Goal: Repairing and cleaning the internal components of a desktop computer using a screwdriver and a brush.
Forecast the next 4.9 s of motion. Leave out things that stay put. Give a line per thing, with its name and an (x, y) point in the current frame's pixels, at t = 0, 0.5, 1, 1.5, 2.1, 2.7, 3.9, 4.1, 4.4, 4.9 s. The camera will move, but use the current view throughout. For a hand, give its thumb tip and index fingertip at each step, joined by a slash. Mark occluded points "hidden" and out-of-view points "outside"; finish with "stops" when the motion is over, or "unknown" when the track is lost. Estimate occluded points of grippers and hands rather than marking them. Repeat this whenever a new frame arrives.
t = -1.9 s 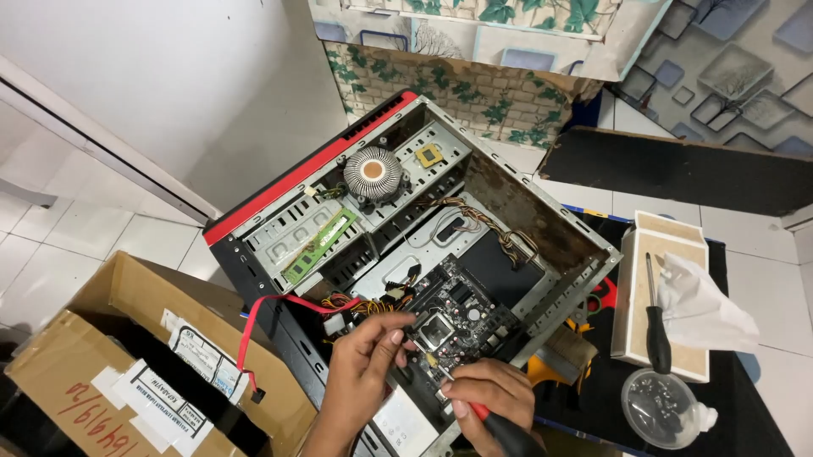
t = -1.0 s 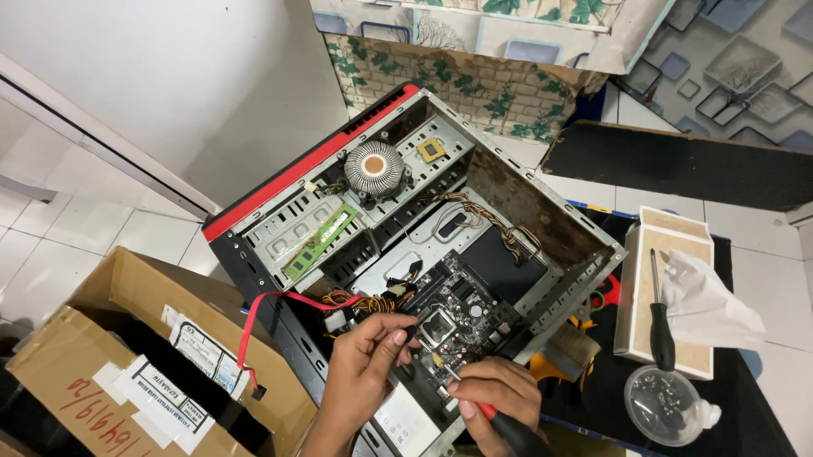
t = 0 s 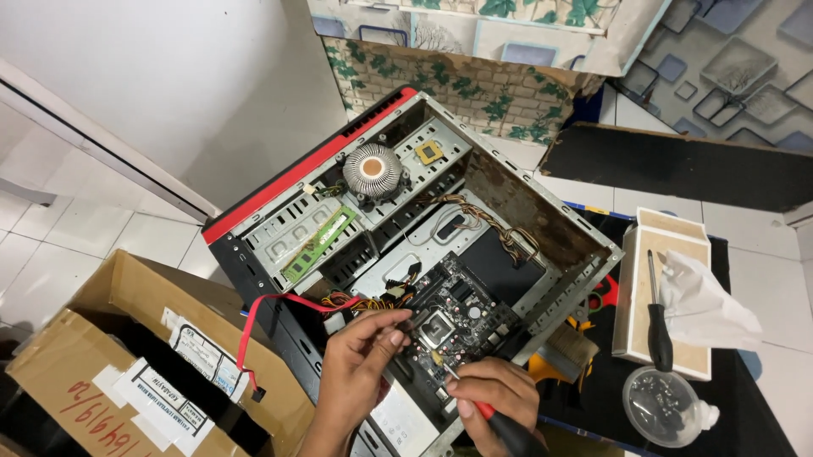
left hand: (401, 334)/(409, 312) (408, 341)/(414, 324) (409, 340)/(417, 326) (411, 344)/(410, 326) (409, 340)/(412, 322) (414, 347)/(420, 331) stops

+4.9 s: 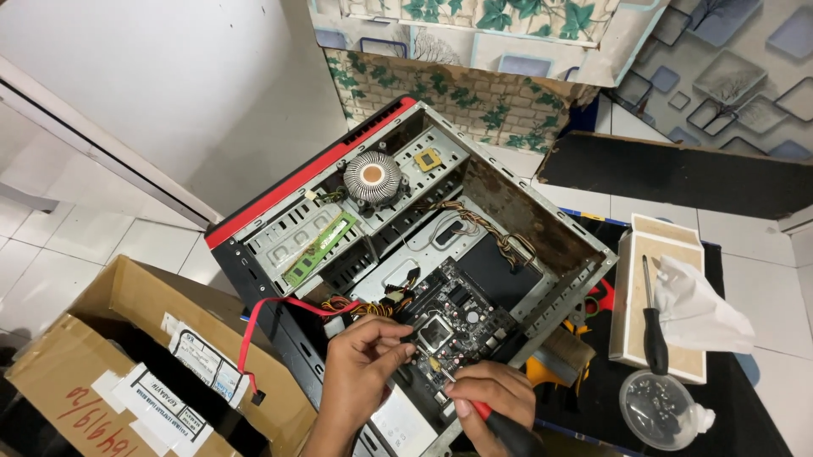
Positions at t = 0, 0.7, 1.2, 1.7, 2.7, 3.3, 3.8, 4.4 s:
left hand: (415, 348)/(413, 333) (417, 351)/(416, 343) (409, 344)/(409, 320) (410, 343)/(414, 325) (413, 346)/(413, 330) (416, 349)/(417, 333) (414, 350)/(414, 337) (413, 347)/(411, 353)
right hand: (455, 392)/(446, 389) (474, 384)/(461, 380) (466, 389)/(454, 387) (466, 393)/(454, 388) (470, 388)/(457, 386) (464, 395)/(452, 390) (470, 392)/(454, 386) (469, 392)/(455, 388)

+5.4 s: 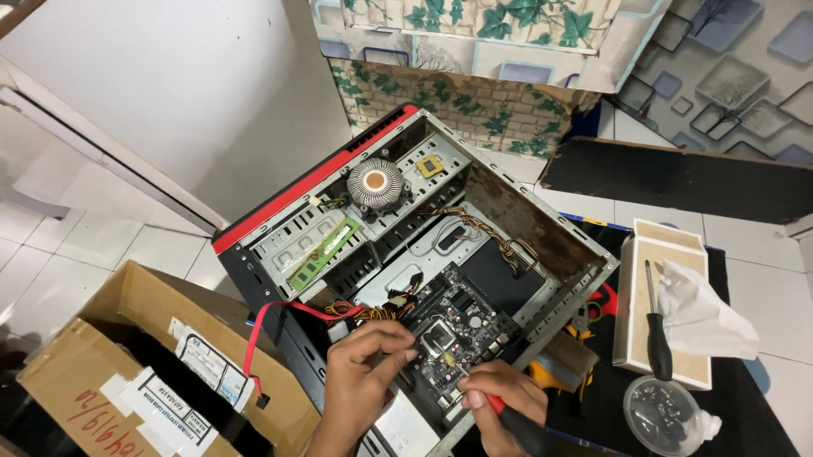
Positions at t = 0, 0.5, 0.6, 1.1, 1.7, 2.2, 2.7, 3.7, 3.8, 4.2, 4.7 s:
left hand: (416, 351)/(414, 350) (407, 342)/(414, 328) (409, 343)/(414, 329) (415, 347)/(420, 335) (415, 350)/(424, 335) (399, 339)/(414, 328) (405, 343)/(420, 328) (396, 338)/(411, 330) (401, 342)/(413, 332) (403, 343)/(412, 321) (407, 344)/(424, 328)
right hand: (471, 385)/(458, 383) (472, 391)/(458, 390) (473, 393)/(457, 390) (469, 393)/(456, 390) (484, 378)/(470, 372) (468, 396)/(454, 391) stops

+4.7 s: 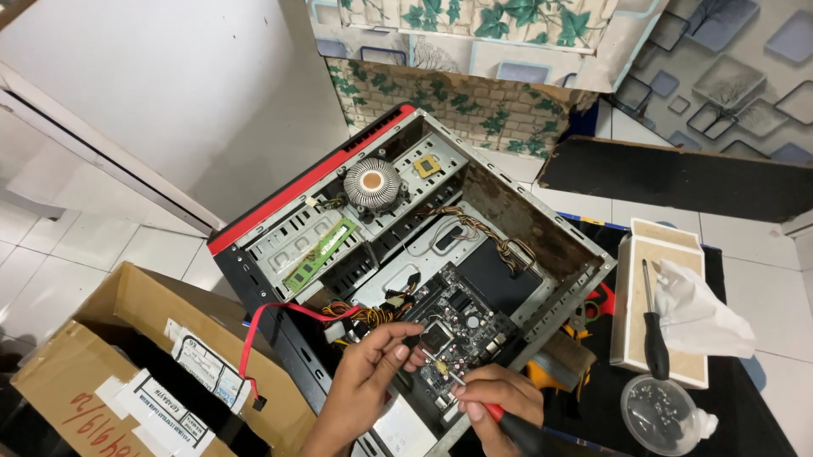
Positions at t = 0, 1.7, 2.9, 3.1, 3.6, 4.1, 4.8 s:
left hand: (405, 346)/(421, 331) (410, 371)/(402, 347) (417, 358)/(415, 343) (417, 358)/(416, 343) (412, 356)/(414, 340) (416, 357)/(418, 342) (417, 348)/(417, 335)
right hand: (468, 394)/(454, 391) (476, 417)/(459, 405) (467, 396)/(458, 394) (469, 396)/(457, 392) (482, 386)/(465, 373) (472, 398)/(458, 388) unknown

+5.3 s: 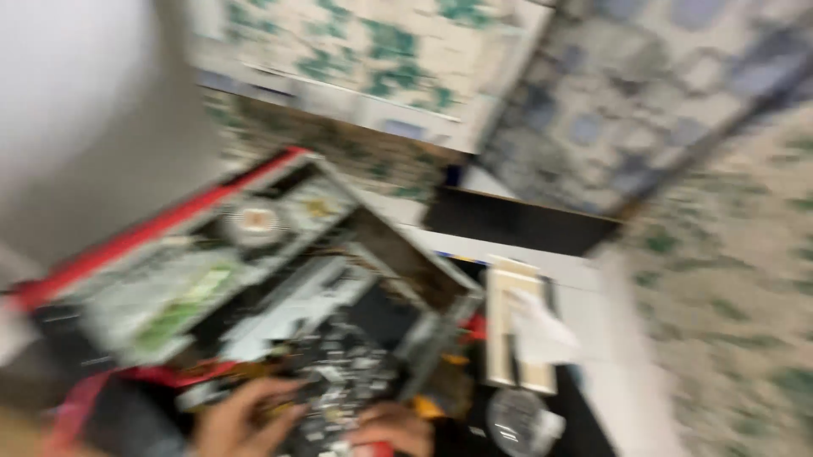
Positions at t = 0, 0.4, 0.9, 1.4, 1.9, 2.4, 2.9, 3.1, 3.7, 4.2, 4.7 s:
red and black screwdriver: (379, 449) (383, 451) (389, 452) outside (393, 456) (391, 454) (409, 451) (397, 452) (390, 456) outside outside

